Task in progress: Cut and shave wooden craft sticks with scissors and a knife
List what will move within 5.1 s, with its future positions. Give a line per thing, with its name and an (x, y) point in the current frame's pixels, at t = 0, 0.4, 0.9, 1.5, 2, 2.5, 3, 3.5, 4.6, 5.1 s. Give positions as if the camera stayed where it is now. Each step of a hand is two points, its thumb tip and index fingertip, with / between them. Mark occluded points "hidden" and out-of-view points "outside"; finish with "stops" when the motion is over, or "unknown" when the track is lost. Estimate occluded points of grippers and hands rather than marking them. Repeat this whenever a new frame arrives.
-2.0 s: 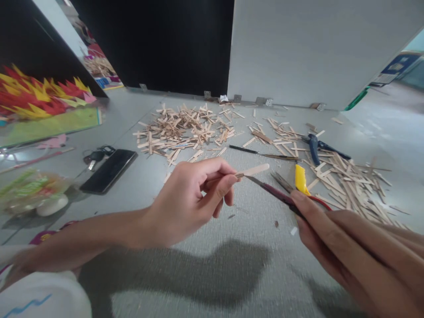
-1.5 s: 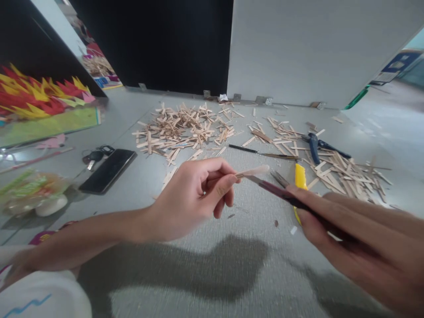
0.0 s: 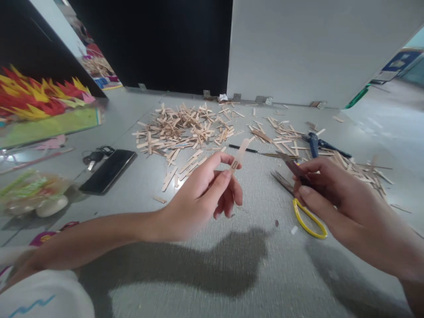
notched wooden craft stick: (237, 161) (243, 189) (242, 203) (245, 203) (245, 203) (247, 205) (245, 208) (245, 205) (246, 204) (245, 207)
slim yellow and black utility knife: (276, 155) (276, 155) (277, 155) (279, 174) (277, 186) (279, 189) (275, 211) (267, 183) (278, 191) (273, 207)
left hand: (236, 170)/(239, 174) (246, 196)/(239, 203) (244, 215)/(245, 204) (247, 219)/(249, 197) (248, 219)/(250, 198) (245, 220)/(254, 199) stops
right hand: (293, 184)/(289, 184) (288, 169)/(285, 169) (284, 156)/(281, 161) (279, 171)/(277, 172) (279, 183)/(277, 185) (257, 197)/(265, 207) (246, 205)/(252, 213) (264, 182)/(259, 199) (256, 187)/(255, 200) (247, 202)/(252, 214)

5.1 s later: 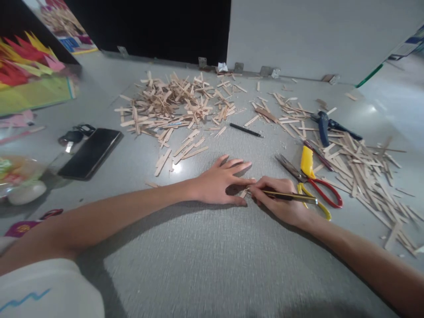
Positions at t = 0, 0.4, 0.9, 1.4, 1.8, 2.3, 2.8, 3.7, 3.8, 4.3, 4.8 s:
left hand: (248, 207)/(257, 183) (247, 207)/(256, 183) (249, 205)/(254, 188) (248, 206)/(256, 186) (248, 206)/(255, 187) (224, 133)/(231, 192) (241, 150)/(217, 189) (236, 143)/(211, 208) (247, 157)/(215, 202) (254, 172)/(246, 182) (255, 167)/(210, 224)
right hand: (249, 188)/(254, 199) (248, 188)/(252, 200) (250, 188)/(250, 198) (250, 185)/(250, 198) (248, 184)/(254, 199) (246, 185)/(260, 201) (246, 185)/(260, 200) (248, 186)/(262, 201) (248, 186)/(263, 200) (250, 188)/(262, 200) (247, 188)/(259, 201)

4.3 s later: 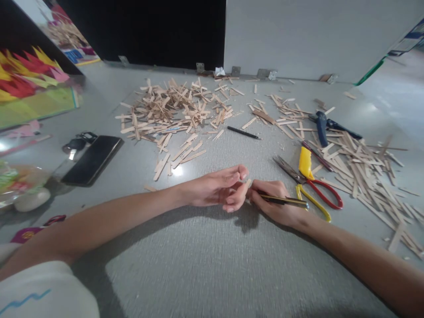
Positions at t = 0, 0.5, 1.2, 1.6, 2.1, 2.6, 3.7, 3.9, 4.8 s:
slim yellow and black utility knife: (280, 200) (279, 200) (291, 221) (290, 238) (292, 244) (297, 238) (303, 236) (299, 238) (299, 189)
left hand: (249, 175)/(242, 186) (249, 171)/(205, 228) (260, 190)/(211, 234) (264, 199)/(212, 238) (266, 200)/(209, 245) (268, 203)/(204, 246) (268, 208)/(199, 253) (269, 210)/(201, 253) (244, 167)/(223, 192)
right hand: (248, 190)/(260, 203) (245, 191)/(258, 204) (240, 205)/(246, 202) (251, 206)/(248, 215) (251, 205)/(248, 216) (252, 201)/(250, 219) (239, 209)/(248, 220) (236, 214)/(245, 220) (271, 170)/(262, 185)

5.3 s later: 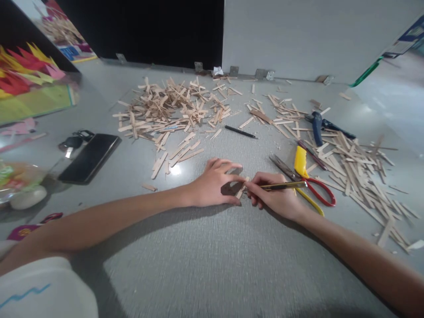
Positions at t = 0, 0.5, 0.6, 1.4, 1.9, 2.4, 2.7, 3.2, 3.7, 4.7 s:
slim yellow and black utility knife: (277, 185) (275, 189) (275, 190) (274, 190) (274, 190) (273, 194) (274, 198) (275, 193) (274, 193) (274, 197)
left hand: (241, 207)/(246, 183) (242, 206)/(248, 186) (242, 206)/(248, 188) stops
right hand: (242, 183)/(249, 193) (240, 182)/(250, 196) (240, 183)/(250, 197) (239, 184)/(248, 196) (241, 185)/(248, 197) (240, 187)/(246, 199) (242, 187)/(243, 197) (240, 183)/(251, 199) (240, 184)/(250, 199) (242, 188)/(237, 194)

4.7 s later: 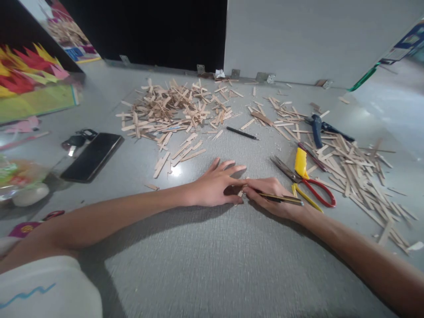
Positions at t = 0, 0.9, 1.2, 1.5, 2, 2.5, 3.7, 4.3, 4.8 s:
left hand: (243, 202)/(247, 191) (235, 180)/(223, 193) (233, 171)/(225, 181) (245, 165)/(235, 178) (247, 175)/(246, 180) (248, 172)/(237, 184) (236, 184)/(229, 200) (242, 214)/(254, 189) (242, 213)/(252, 191)
right hand: (243, 188)/(238, 194) (249, 178)/(256, 195) (249, 179)/(256, 195) (249, 179)/(256, 194) (250, 179)/(257, 194) (250, 180)/(256, 194) (252, 182)/(258, 200) (244, 191)/(251, 203) (243, 193)/(248, 202)

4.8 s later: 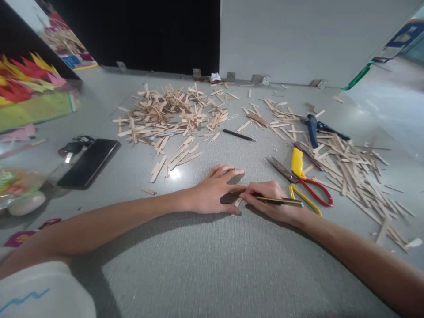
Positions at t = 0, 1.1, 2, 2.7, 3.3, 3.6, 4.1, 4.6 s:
slim yellow and black utility knife: (274, 201) (275, 200) (274, 200) (275, 192) (274, 198) (274, 201) (276, 198) (266, 193)
left hand: (241, 215)/(250, 193) (244, 219)/(253, 190) (246, 217)/(249, 195) (245, 218)/(249, 196) (244, 217)/(250, 193) (244, 217)/(250, 195) (243, 217)/(250, 194) (230, 198)/(231, 202)
right hand: (241, 195)/(246, 204) (241, 192)/(250, 205) (240, 191)/(244, 204) (241, 189)/(254, 203) (240, 192)/(249, 204) (240, 194)/(238, 201) (242, 192)/(236, 200) (253, 177)/(249, 181)

